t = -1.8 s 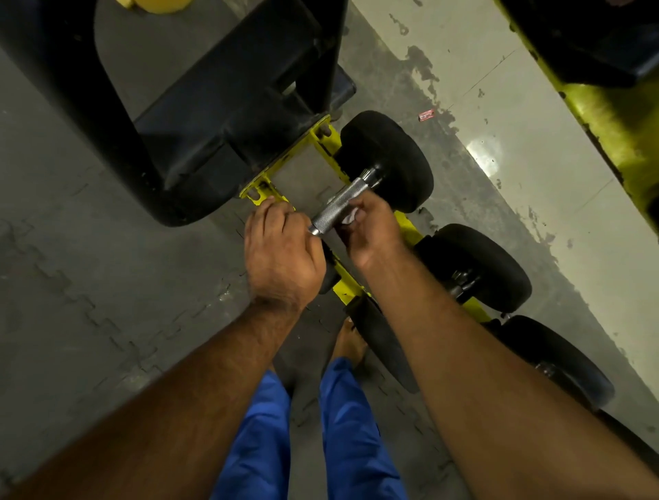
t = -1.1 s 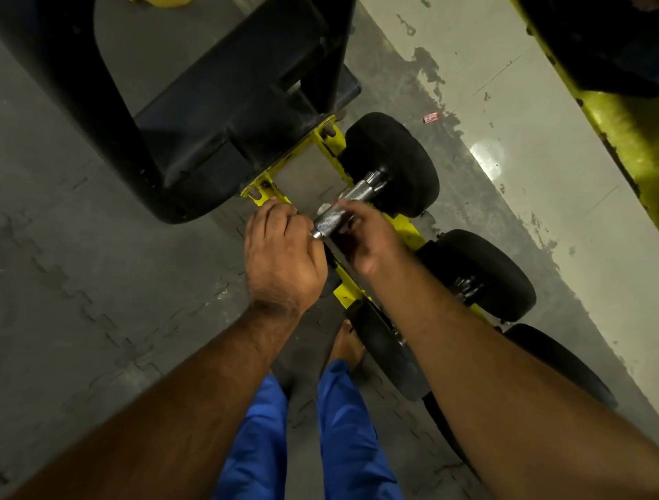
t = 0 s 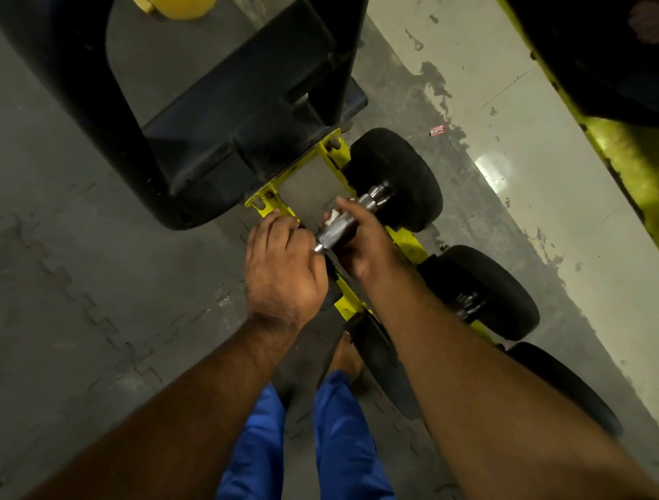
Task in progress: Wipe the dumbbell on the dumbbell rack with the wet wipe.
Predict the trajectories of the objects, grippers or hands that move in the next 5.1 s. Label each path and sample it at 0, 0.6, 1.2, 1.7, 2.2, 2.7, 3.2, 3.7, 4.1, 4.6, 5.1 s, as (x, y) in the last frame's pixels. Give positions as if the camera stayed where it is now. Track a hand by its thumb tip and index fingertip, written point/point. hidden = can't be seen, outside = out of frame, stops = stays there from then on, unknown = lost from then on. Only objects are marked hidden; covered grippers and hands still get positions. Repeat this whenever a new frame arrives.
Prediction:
white wet wipe: (333, 216) (315, 230) (337, 229) (346, 241) (351, 255) (388, 287) (436, 328) hidden hidden hidden hidden
left hand: (307, 250)/(303, 246) (307, 250)/(304, 246) (307, 249)/(303, 244) (307, 248)/(302, 244) (319, 260)/(313, 249) (366, 329)/(363, 313) (418, 363)/(392, 342) (404, 359)/(390, 335) (405, 360)/(391, 337) stops
right hand: (332, 203)/(338, 207) (310, 222)/(310, 231) (330, 221)/(325, 221) (338, 234)/(337, 235) (346, 261)/(341, 246) (387, 295)/(387, 282) (452, 330)/(434, 313) (440, 344)/(423, 324) (453, 339)/(435, 311) (438, 354)/(418, 336) (423, 360)/(412, 329)

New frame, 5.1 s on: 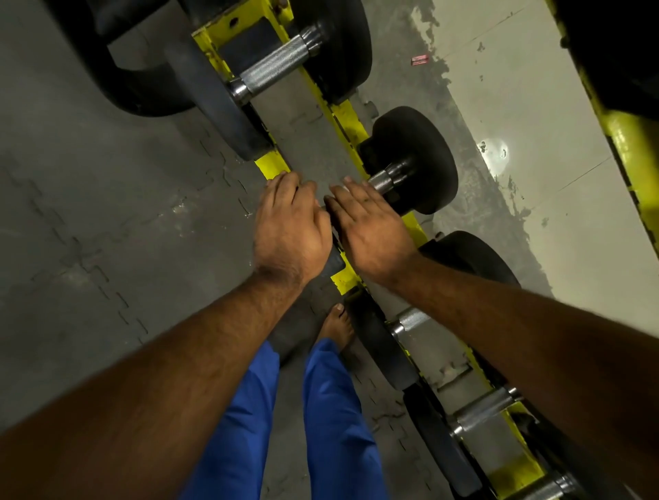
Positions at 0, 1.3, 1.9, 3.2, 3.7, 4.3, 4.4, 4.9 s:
white wet wipe: hidden hidden hidden (354, 186) (345, 192) (377, 171) (373, 174) (388, 210)
right hand: (343, 225)/(338, 199) (374, 195)/(362, 187) (380, 198)/(369, 176) (363, 227)/(357, 188) (366, 228)/(351, 194) (385, 212)/(377, 176) (378, 215)/(371, 179) (390, 218)/(387, 201)

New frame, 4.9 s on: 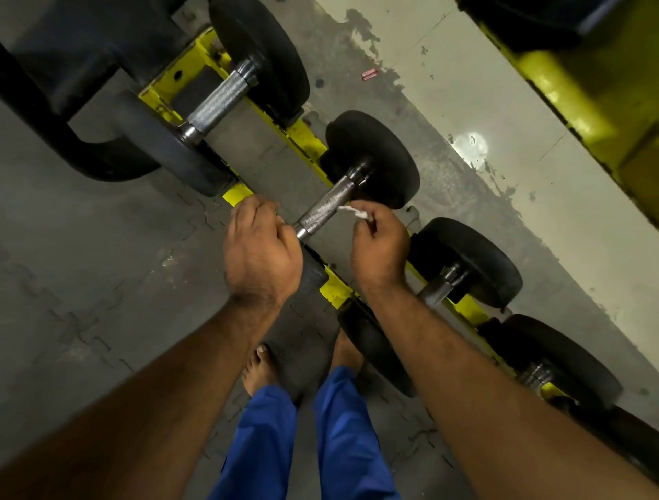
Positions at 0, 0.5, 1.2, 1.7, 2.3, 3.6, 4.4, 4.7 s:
white wet wipe: (357, 212) (348, 208) (354, 199) (325, 222) (324, 220) (303, 211) (312, 204) (304, 205)
right hand: (362, 220)/(354, 204) (346, 204)/(346, 194) (351, 195)/(340, 186) (331, 216)/(324, 214) (315, 204)/(313, 209) (309, 192)/(309, 201) (315, 182)/(318, 189) (315, 190)/(304, 202)

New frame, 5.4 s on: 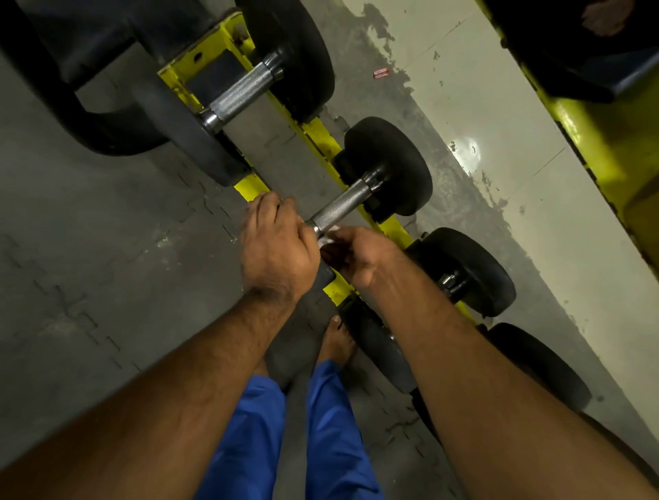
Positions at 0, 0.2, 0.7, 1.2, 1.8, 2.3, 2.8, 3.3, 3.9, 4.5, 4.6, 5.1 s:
white wet wipe: (327, 237) (336, 238) (374, 273) (403, 291) (402, 298) (401, 302) (421, 293) (422, 287) (421, 293) (421, 298) hidden hidden
left hand: (298, 220)/(288, 208) (306, 227)/(295, 212) (338, 291)/(340, 264) (386, 324)/(373, 305) stops
right hand: (328, 235)/(322, 232) (337, 249)/(335, 227) (377, 269)/(383, 270) (409, 296)/(402, 290) (404, 337)/(396, 322) (422, 326)/(403, 309) (426, 328)/(407, 307) (424, 312)/(424, 297) (417, 308)/(419, 307) (430, 318)/(417, 297) (429, 323)/(416, 295) (413, 332)/(399, 310)

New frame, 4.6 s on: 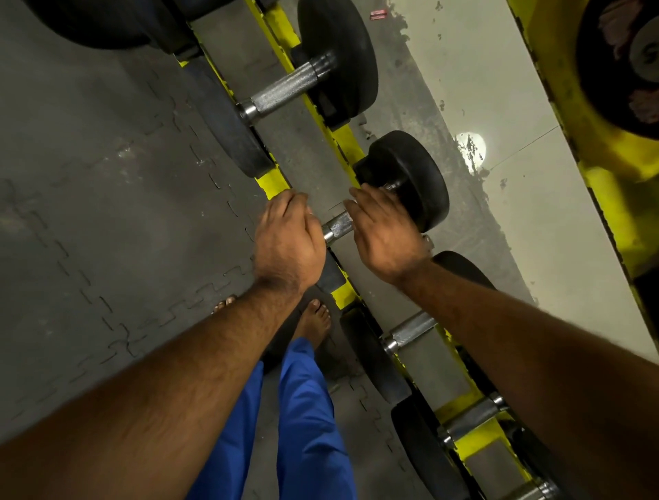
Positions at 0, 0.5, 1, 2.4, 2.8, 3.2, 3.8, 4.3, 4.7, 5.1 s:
white wet wipe: hidden hidden hidden (340, 212) (336, 215) (373, 194) (369, 201) (376, 230) (375, 218) (372, 218)
left hand: (308, 208)/(303, 200) (308, 208)/(303, 200) (306, 208)/(305, 200) (326, 213)/(321, 204) (315, 207)/(308, 195) (313, 209)/(305, 191) (316, 210)/(312, 202) (316, 211)/(314, 208) stops
right hand: (360, 227)/(354, 202) (344, 237)/(335, 217) (362, 234)/(353, 201) (338, 253)/(331, 222) (345, 247)/(332, 220) (377, 230)/(366, 202) (372, 223)/(359, 212) (379, 231)/(384, 217) (380, 210)/(380, 197) (374, 207)/(376, 194)

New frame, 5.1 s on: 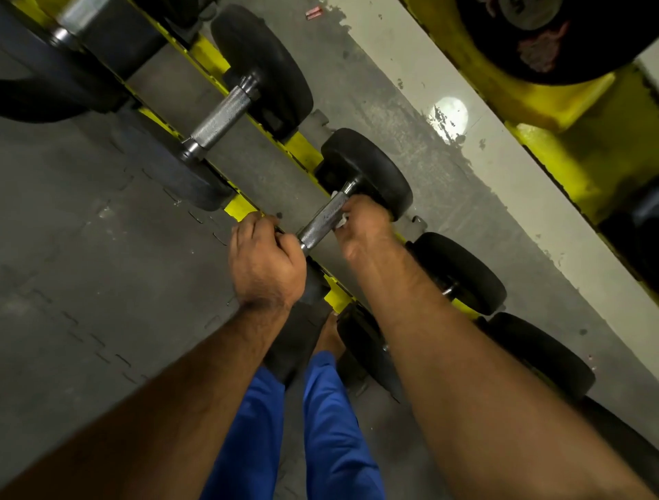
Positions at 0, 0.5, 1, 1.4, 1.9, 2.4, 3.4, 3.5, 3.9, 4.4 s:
white wet wipe: (342, 220) (315, 250) (329, 225) (328, 197) (318, 210) (319, 209) (305, 225) (304, 227) (321, 253) (347, 293)
left hand: (282, 234)/(280, 228) (282, 236)/(282, 232) (281, 236)/(281, 228) (281, 235)/(281, 229) (282, 237)/(281, 233) (281, 237)/(283, 234) (280, 235)/(277, 230) (282, 234)/(276, 226) (293, 253)/(285, 237) (325, 321)/(313, 291)
right hand: (341, 209)/(339, 196) (326, 241)/(324, 237) (319, 220)/(321, 211) (329, 191)/(333, 187) (318, 197)/(320, 200) (315, 194)/(315, 201) (305, 205)/(306, 219) (306, 207)/(304, 221) (321, 267)/(314, 248) (344, 295)/(340, 288)

